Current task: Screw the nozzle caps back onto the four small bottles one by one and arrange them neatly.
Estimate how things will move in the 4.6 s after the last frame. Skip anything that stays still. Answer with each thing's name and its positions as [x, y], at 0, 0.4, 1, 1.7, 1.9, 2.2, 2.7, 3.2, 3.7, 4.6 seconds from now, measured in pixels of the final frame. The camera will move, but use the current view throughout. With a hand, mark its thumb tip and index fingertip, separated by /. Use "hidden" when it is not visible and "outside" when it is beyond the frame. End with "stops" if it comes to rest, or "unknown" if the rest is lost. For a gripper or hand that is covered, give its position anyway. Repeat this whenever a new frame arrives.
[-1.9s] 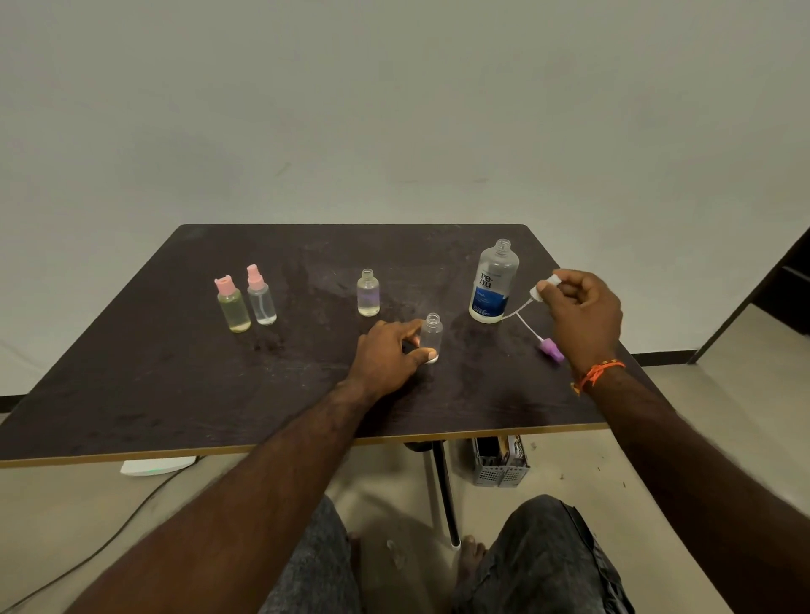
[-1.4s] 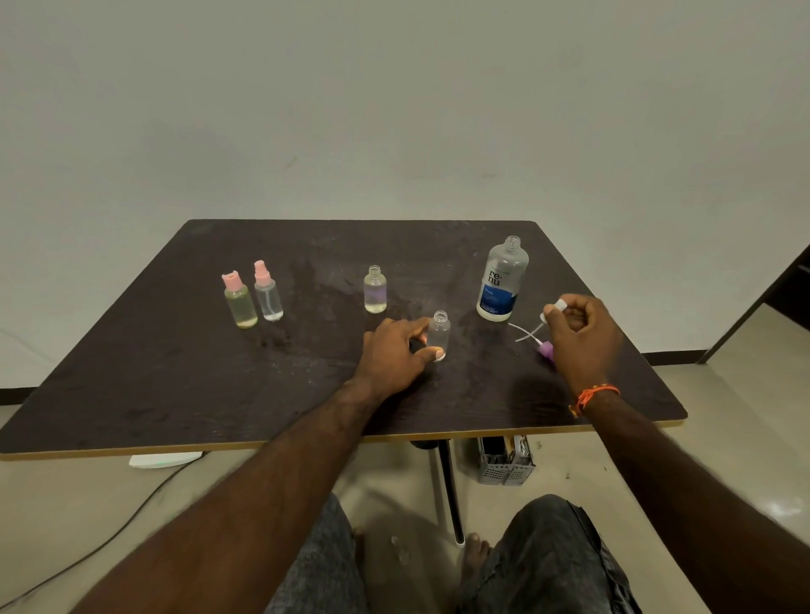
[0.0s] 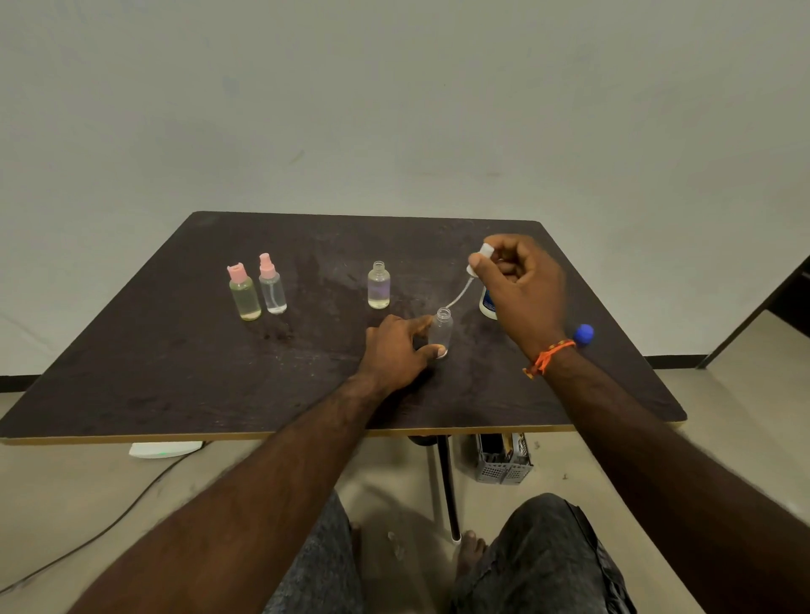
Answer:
small clear slim bottle: [440, 333] [439, 333] [437, 333] [440, 333] [439, 334] [440, 337] [439, 335] [440, 334] [430, 333] [304, 285]
white spray nozzle cap: [481, 258] [449, 287] [444, 302] [444, 303] [444, 306] [445, 305] [445, 305] [446, 304] [431, 306] [300, 260]
left hand: [444, 345]/[442, 321] [444, 346]/[441, 327] [444, 347]/[439, 328] [443, 346]/[437, 333] [444, 347]/[438, 336] [442, 347]/[433, 340] [442, 347]/[435, 340] [441, 348]/[437, 335] [432, 351]/[424, 344] [311, 314]/[310, 298]
right hand: [478, 257]/[486, 252] [444, 291]/[449, 283] [436, 311]/[447, 280] [439, 314]/[459, 285] [445, 313]/[456, 274] [433, 314]/[457, 279] [437, 318]/[446, 281] [440, 311]/[454, 287] [435, 337]/[437, 311] [311, 290]/[310, 265]

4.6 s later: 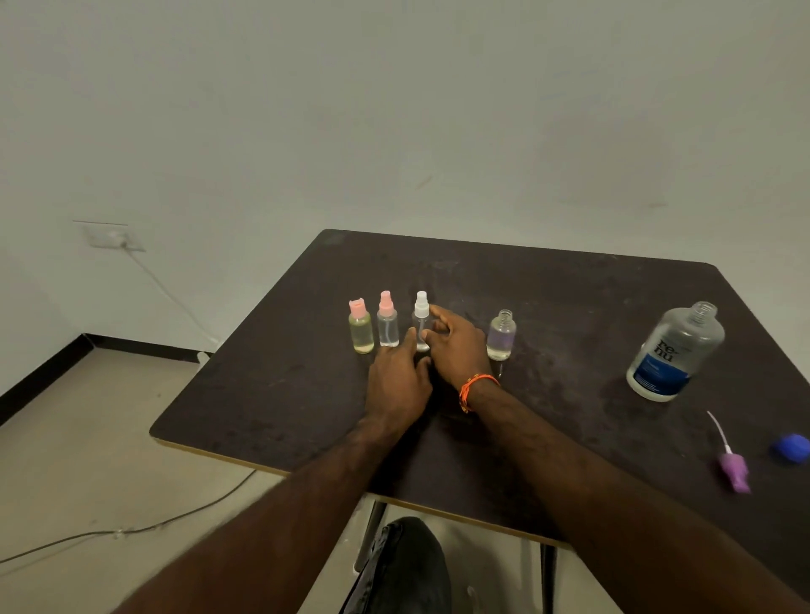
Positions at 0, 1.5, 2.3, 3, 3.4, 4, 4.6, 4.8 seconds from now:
small bottle with purple label: [501, 338] [559, 388] [587, 410] stops
purple spray nozzle cap: [734, 471] [734, 471] [699, 430] [663, 389] [654, 375] [624, 377] [600, 380] [603, 376]
left hand: [424, 361]/[425, 340] [561, 399]/[555, 360] [603, 420]/[576, 370] [598, 420]/[582, 378] [596, 420]/[577, 374] [595, 421]/[579, 373] [597, 420]/[573, 373] [595, 421]/[583, 379]
right hand: [427, 333]/[429, 305] [573, 399]/[571, 363] [712, 457]/[719, 452] [647, 396]/[636, 393] [635, 385]/[627, 385] [640, 364]/[639, 370] [603, 389]/[589, 373] [583, 397]/[602, 371]

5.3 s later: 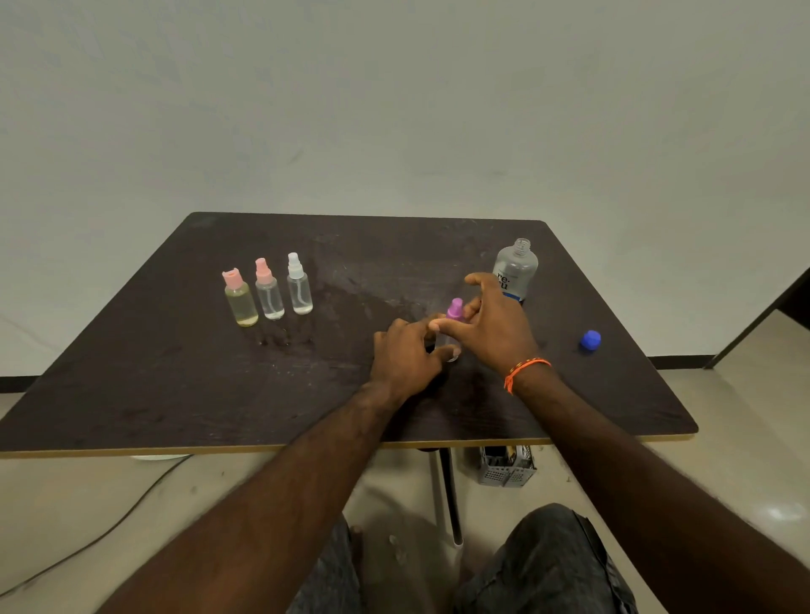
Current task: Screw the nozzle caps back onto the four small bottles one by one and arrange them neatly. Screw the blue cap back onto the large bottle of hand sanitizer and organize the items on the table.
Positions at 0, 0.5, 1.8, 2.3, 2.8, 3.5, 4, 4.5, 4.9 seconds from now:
small bottle with purple label: [448, 341] [447, 342] [451, 333] [415, 326] [343, 297] [326, 290] stops
purple spray nozzle cap: [454, 309] [454, 310] [456, 310] [418, 298] [340, 268] [322, 261] stops
large bottle with blue label: [513, 276] [513, 276] [513, 276] [513, 276] [513, 276] [513, 276] [513, 276] [513, 276] [498, 286]
left hand: [455, 347]/[449, 327] [455, 347]/[448, 325] [450, 348]/[447, 323] [413, 335]/[405, 331] [353, 330]/[335, 296] [349, 333]/[343, 305] [446, 342]/[431, 296] [507, 304]/[478, 259] [499, 293]/[489, 265]
right hand: [434, 322]/[465, 278] [440, 321]/[464, 279] [450, 333]/[459, 313] [423, 331]/[418, 305] [357, 300]/[349, 276] [359, 303]/[357, 277] [482, 327]/[475, 319] [528, 308]/[540, 274] [508, 307]/[507, 268]

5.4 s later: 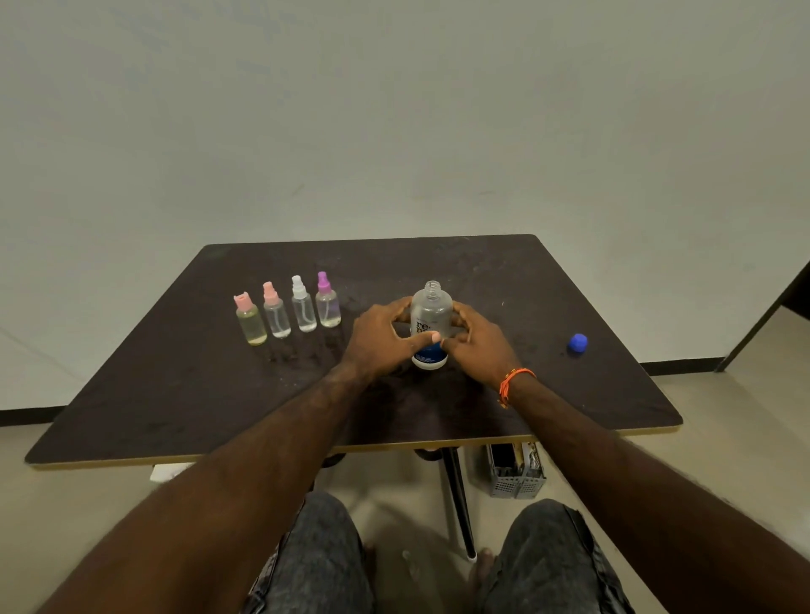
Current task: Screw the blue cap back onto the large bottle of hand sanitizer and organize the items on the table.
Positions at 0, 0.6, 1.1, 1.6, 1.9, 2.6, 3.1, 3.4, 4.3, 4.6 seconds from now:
blue bottle cap: [577, 343] [557, 331] [539, 320] [436, 269] [433, 282] stops
left hand: [440, 333]/[425, 301] [445, 337]/[428, 307] [445, 337]/[429, 310] stops
right hand: [443, 342]/[447, 303] [565, 336]/[575, 322] [525, 324]/[531, 311] [434, 274]/[431, 260] [427, 286]/[436, 278] [420, 286]/[436, 269] [414, 289]/[428, 271] [427, 291]/[417, 260] [412, 296]/[431, 255] [422, 291]/[436, 265]

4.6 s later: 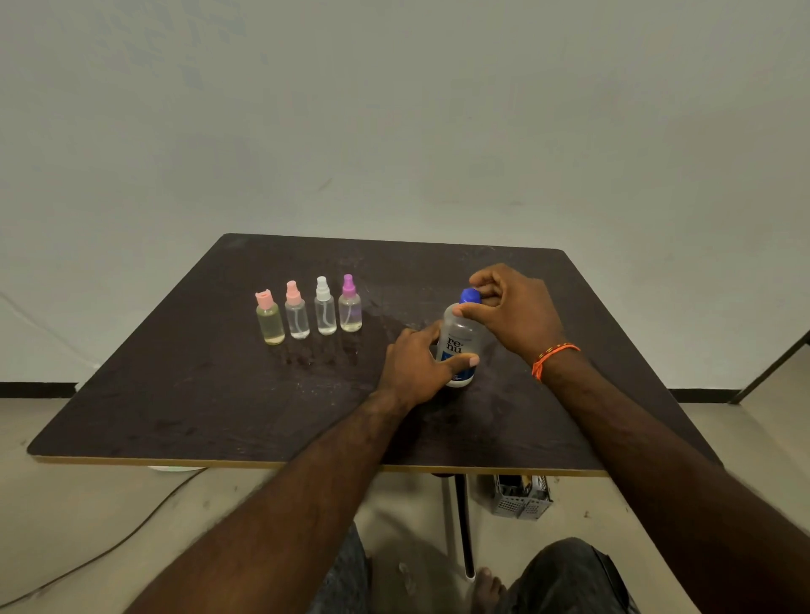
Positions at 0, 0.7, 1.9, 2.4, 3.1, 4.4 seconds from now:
large bottle with blue label: [459, 344] [459, 345] [459, 344] [480, 342] [548, 340] [547, 341]
blue bottle cap: [470, 296] [470, 298] [469, 298] [492, 299] [565, 296] [568, 296]
left hand: [477, 355]/[456, 329] [478, 355]/[456, 335] [476, 359]/[460, 331] [492, 367]/[479, 328] [552, 370]/[527, 327] [290, 339]/[242, 312]
right hand: [458, 307]/[474, 280] [447, 312]/[466, 271] [453, 341]/[467, 297] [483, 359]/[489, 322] [558, 364]/[582, 321] [353, 332]/[377, 287]

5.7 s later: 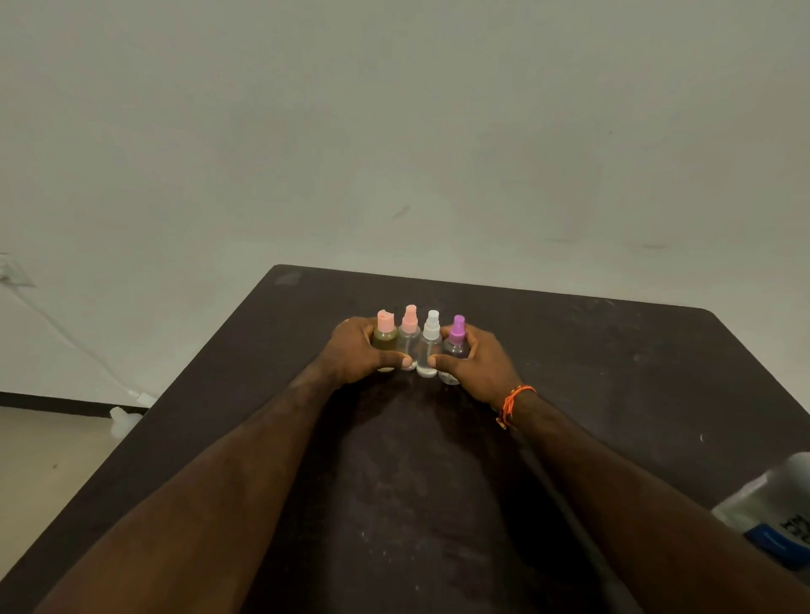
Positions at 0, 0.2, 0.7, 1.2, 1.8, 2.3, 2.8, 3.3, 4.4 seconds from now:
small clear slim bottle: [429, 356] [422, 326] [416, 292] stops
white spray nozzle cap: [432, 324] [425, 296] [417, 264] stops
small bottle with purple label: [454, 354] [444, 325] [435, 292] stops
purple spray nozzle cap: [458, 328] [447, 299] [437, 266] stops
large bottle with blue label: [775, 522] [775, 522] [775, 522] [775, 522] [775, 522] [775, 522] [775, 522] [783, 484] [686, 317]
blue bottle cap: outside outside outside outside outside outside outside outside [718, 273]
yellowish bottle with pink cap: [385, 339] [382, 314] [379, 284] stops
clear spray bottle with pink nozzle: [409, 338] [403, 311] [398, 283] stops
left hand: [407, 361]/[399, 343] [403, 334]/[396, 317] [398, 307]/[397, 289] [402, 321]/[381, 279] [455, 465]/[415, 387] [586, 541]/[552, 429] [790, 597]/[749, 442] [784, 500]/[754, 403] [670, 345]/[684, 283]
right hand: [430, 357]/[433, 334] [423, 329]/[426, 311] [419, 296]/[421, 282] [430, 311]/[456, 276] [509, 442]/[510, 386] [651, 569]/[640, 514] outside outside [698, 340]/[706, 313]

